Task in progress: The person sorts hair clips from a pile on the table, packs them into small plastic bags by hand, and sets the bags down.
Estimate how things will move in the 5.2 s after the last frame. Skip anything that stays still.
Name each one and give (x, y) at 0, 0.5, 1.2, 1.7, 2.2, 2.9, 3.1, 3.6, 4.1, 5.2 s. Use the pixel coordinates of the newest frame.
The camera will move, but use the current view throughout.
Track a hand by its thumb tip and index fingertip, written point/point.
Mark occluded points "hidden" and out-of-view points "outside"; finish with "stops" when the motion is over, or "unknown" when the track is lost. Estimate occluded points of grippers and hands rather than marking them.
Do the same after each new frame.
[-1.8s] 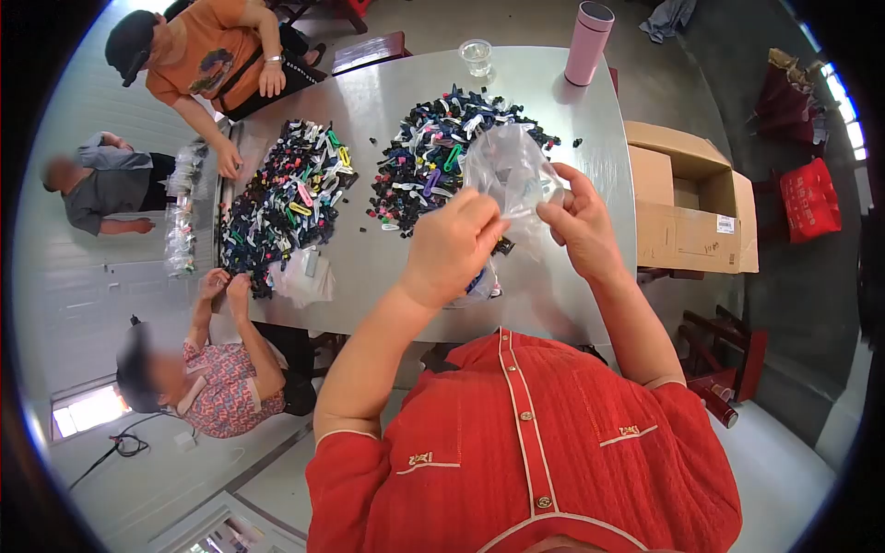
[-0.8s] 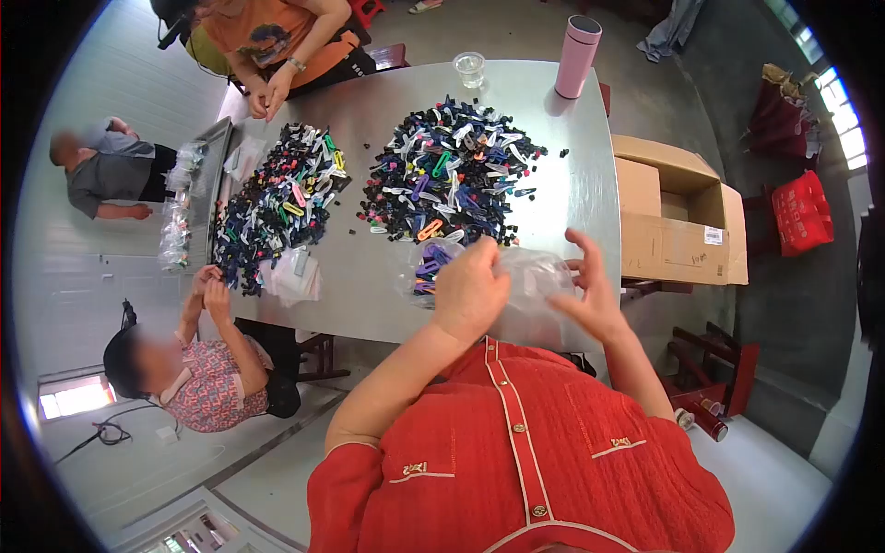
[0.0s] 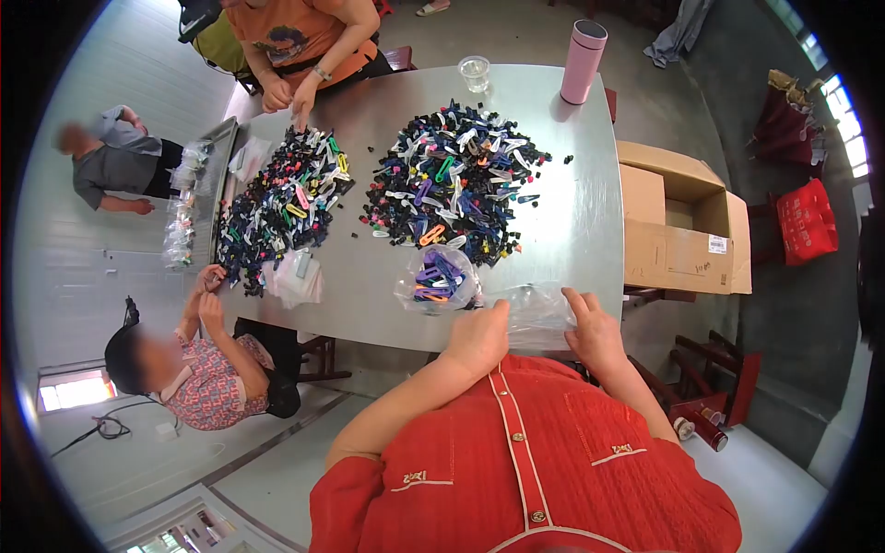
clear plastic bag: (535, 315) (487, 330) (440, 342) (453, 333) (446, 325) (447, 313) (456, 305) (464, 308) (463, 307) (445, 293)
plastic bag full of hair clips: (438, 279) (438, 279) (407, 281) (497, 271) (610, 155) (578, 183) (571, 191) (573, 187) (584, 190) (576, 193)
left hand: (501, 324)/(499, 317) (456, 351)/(461, 331) (421, 364)/(425, 347) (422, 355)/(427, 338) (416, 347)/(420, 335) (418, 342)/(422, 332) (430, 327)/(429, 322) (436, 330)/(435, 323) (438, 327)/(438, 323) (440, 284)/(434, 287)
right hand: (573, 330)/(569, 291) (528, 302)/(532, 263) (439, 303)/(446, 259) (499, 295)/(513, 261) (597, 182)/(633, 166) (559, 206)/(595, 183) (560, 211)/(590, 193) (550, 212)/(608, 181) (568, 203)/(609, 182) (484, 333)/(483, 328)

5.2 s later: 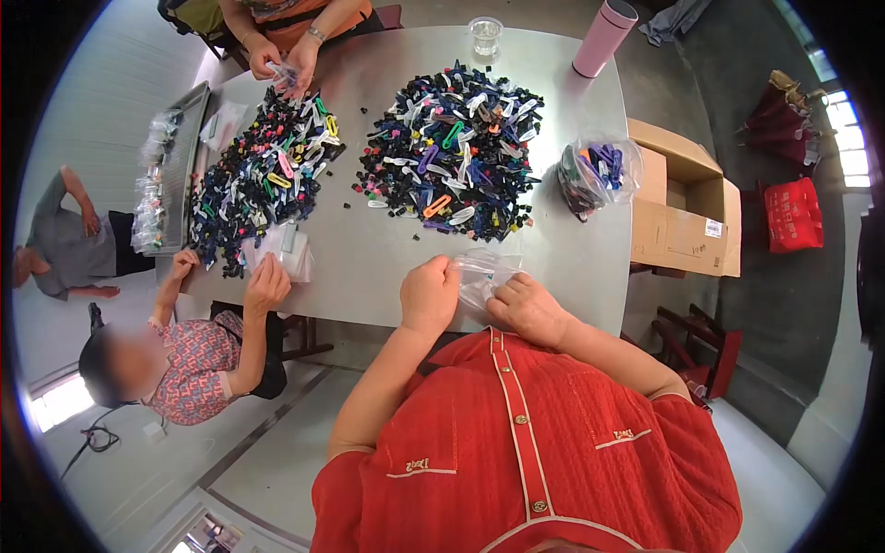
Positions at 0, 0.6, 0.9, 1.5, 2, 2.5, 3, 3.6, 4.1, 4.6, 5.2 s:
clear plastic bag: (483, 282) (446, 261) (436, 264) (437, 276) (437, 276) (437, 276) (437, 276) (437, 276) (453, 287) (440, 287) (428, 280)
tiny yellow hair clip: hidden hidden hidden hidden hidden (510, 232) hidden hidden (446, 292) (440, 297) hidden
left hand: (456, 263)/(448, 266) (428, 266)/(432, 247) (429, 271)/(436, 249) (406, 229)/(399, 221) (431, 252)/(424, 243) (425, 242)/(418, 246) (439, 217)/(431, 218) (461, 235)/(459, 232) (449, 234)/(445, 231) (429, 277)/(419, 266) (416, 267)/(411, 261)
right hand: (503, 315)/(501, 309) (463, 312)/(460, 300) (454, 306)/(453, 292) (517, 216)/(522, 199) (511, 217)/(514, 201) (514, 231)/(518, 227) (508, 231)/(511, 228) (465, 258)/(465, 247) (486, 280)/(485, 270) (479, 285)/(478, 267) (472, 222)/(470, 214)

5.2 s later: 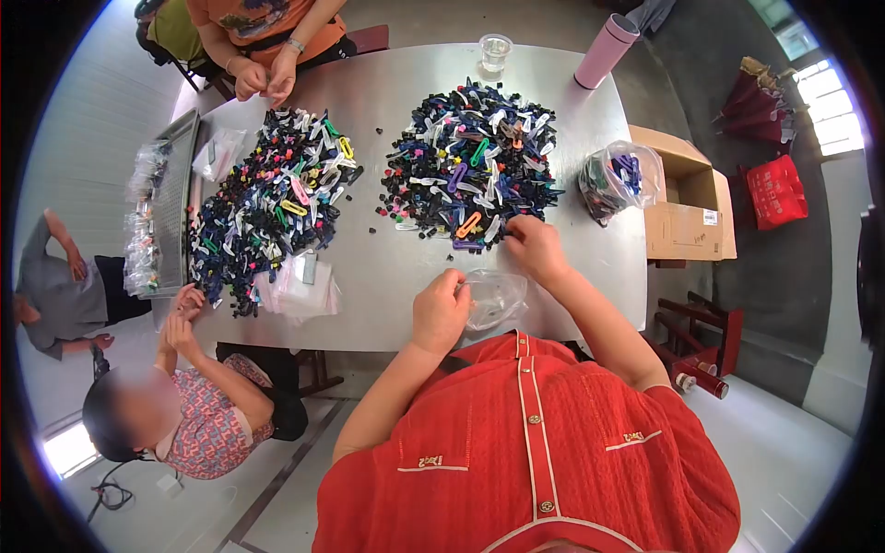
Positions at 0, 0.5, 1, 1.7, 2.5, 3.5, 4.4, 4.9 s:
left hand: (467, 286)/(461, 281) (473, 299)/(468, 296) (471, 286)/(464, 286) (463, 265)/(458, 258) (377, 231)/(374, 225) (458, 270)/(445, 266) (472, 254)/(468, 249) (478, 246)/(472, 239)
right hand: (511, 237)/(508, 229) (493, 256)/(491, 248) (496, 292)/(499, 281) (510, 276)/(513, 265) (523, 270)/(527, 262) (521, 236)/(523, 228) (507, 264)/(508, 258) (515, 276)/(522, 272)

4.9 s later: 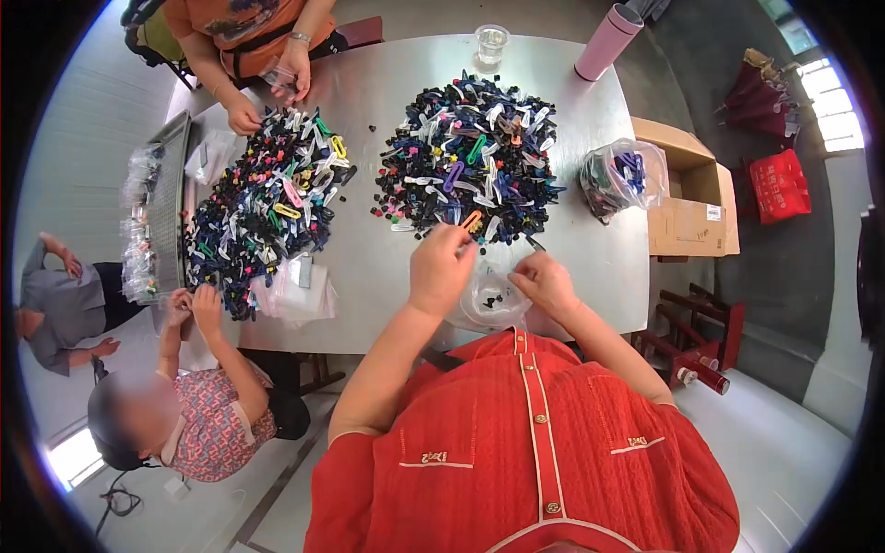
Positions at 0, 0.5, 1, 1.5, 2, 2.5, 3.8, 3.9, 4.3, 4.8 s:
clear plastic bag: (491, 297) (496, 306) (493, 312) (475, 305) (482, 300) (485, 297) (482, 297) (481, 294) (469, 291) (455, 286)
left hand: (476, 250)/(470, 243) (489, 332)/(484, 324) (480, 321)/(471, 304) (414, 239)/(413, 233) (466, 277)/(457, 261) (446, 288)/(446, 274) (465, 305)/(468, 279) (466, 306)/(467, 280) (449, 289)/(443, 267) (429, 236)/(422, 233)
right hand: (514, 278)/(522, 273) (486, 258)/(487, 250) (494, 298)/(498, 284) (498, 288)/(496, 271) (505, 286)/(499, 264) (527, 295)/(514, 252) (493, 320)/(492, 318) (489, 320)/(487, 315) (497, 323)/(495, 317) (492, 314)/(485, 294)

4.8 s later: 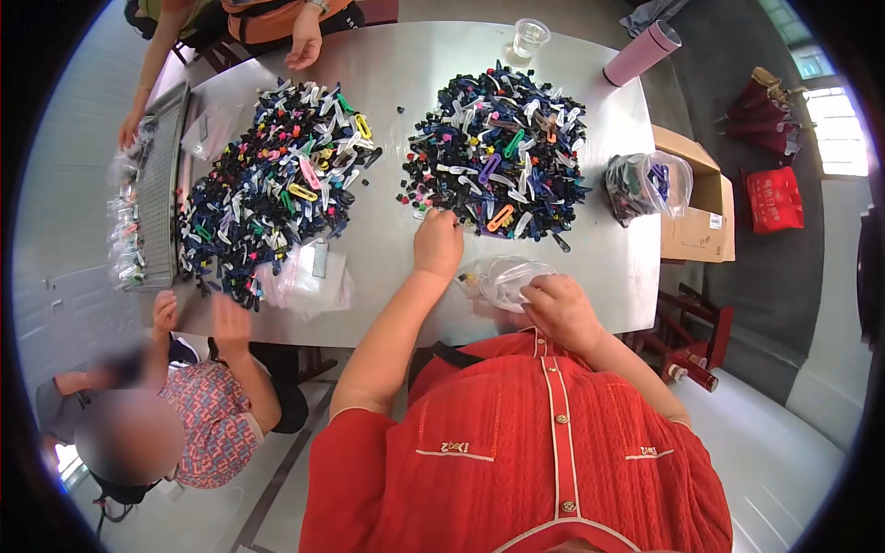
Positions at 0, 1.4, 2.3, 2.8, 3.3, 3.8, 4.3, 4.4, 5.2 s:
clear plastic bag: (503, 283) (527, 271) (528, 280) (551, 285) (552, 292) (519, 279) (526, 281) (528, 283) (521, 290)
left hand: (459, 228)/(452, 224) (523, 285)/(525, 268) (535, 304)/(527, 304) (525, 272)/(520, 260) (503, 280)/(500, 277) (497, 274)/(486, 264) (509, 279)/(491, 253) (512, 277)/(487, 246) (671, 538)/(686, 547)
right hand: (530, 312)/(525, 291) (575, 290)/(572, 273) (566, 285)/(561, 266) (566, 267)/(561, 246) (593, 283)/(592, 268) (781, 486)/(756, 450) (767, 480)/(752, 450) (770, 478)/(754, 450) (613, 260)/(613, 278)

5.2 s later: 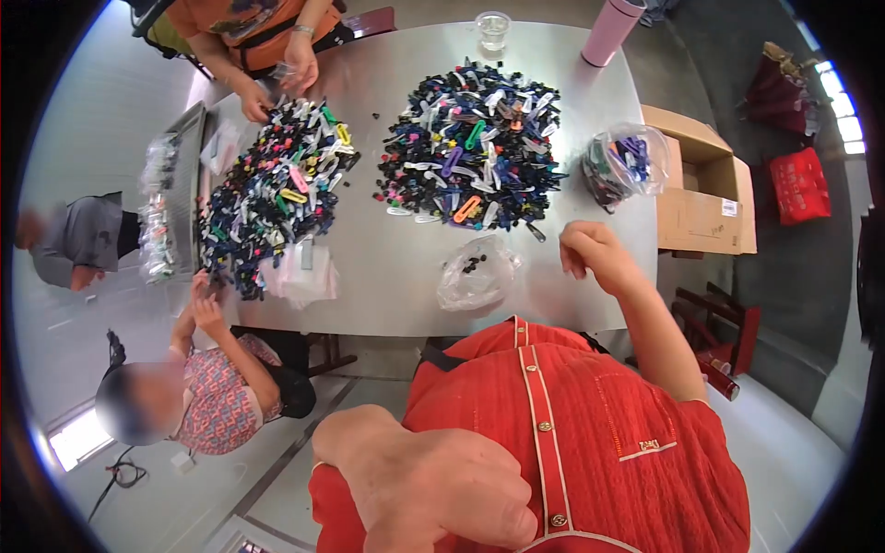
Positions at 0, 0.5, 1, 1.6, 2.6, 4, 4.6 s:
left hand: outside (504, 551)/outside (474, 439)/(490, 395) (383, 225)/(374, 216) (415, 199)/(404, 186) (430, 221)/(419, 203) (431, 250)/(422, 242)
right hand: (563, 243)/(565, 263) (542, 206)/(548, 195) (546, 212)/(544, 204) (515, 257)/(508, 251) (547, 243)/(546, 238) (501, 213)/(498, 206) (520, 219)/(520, 212)

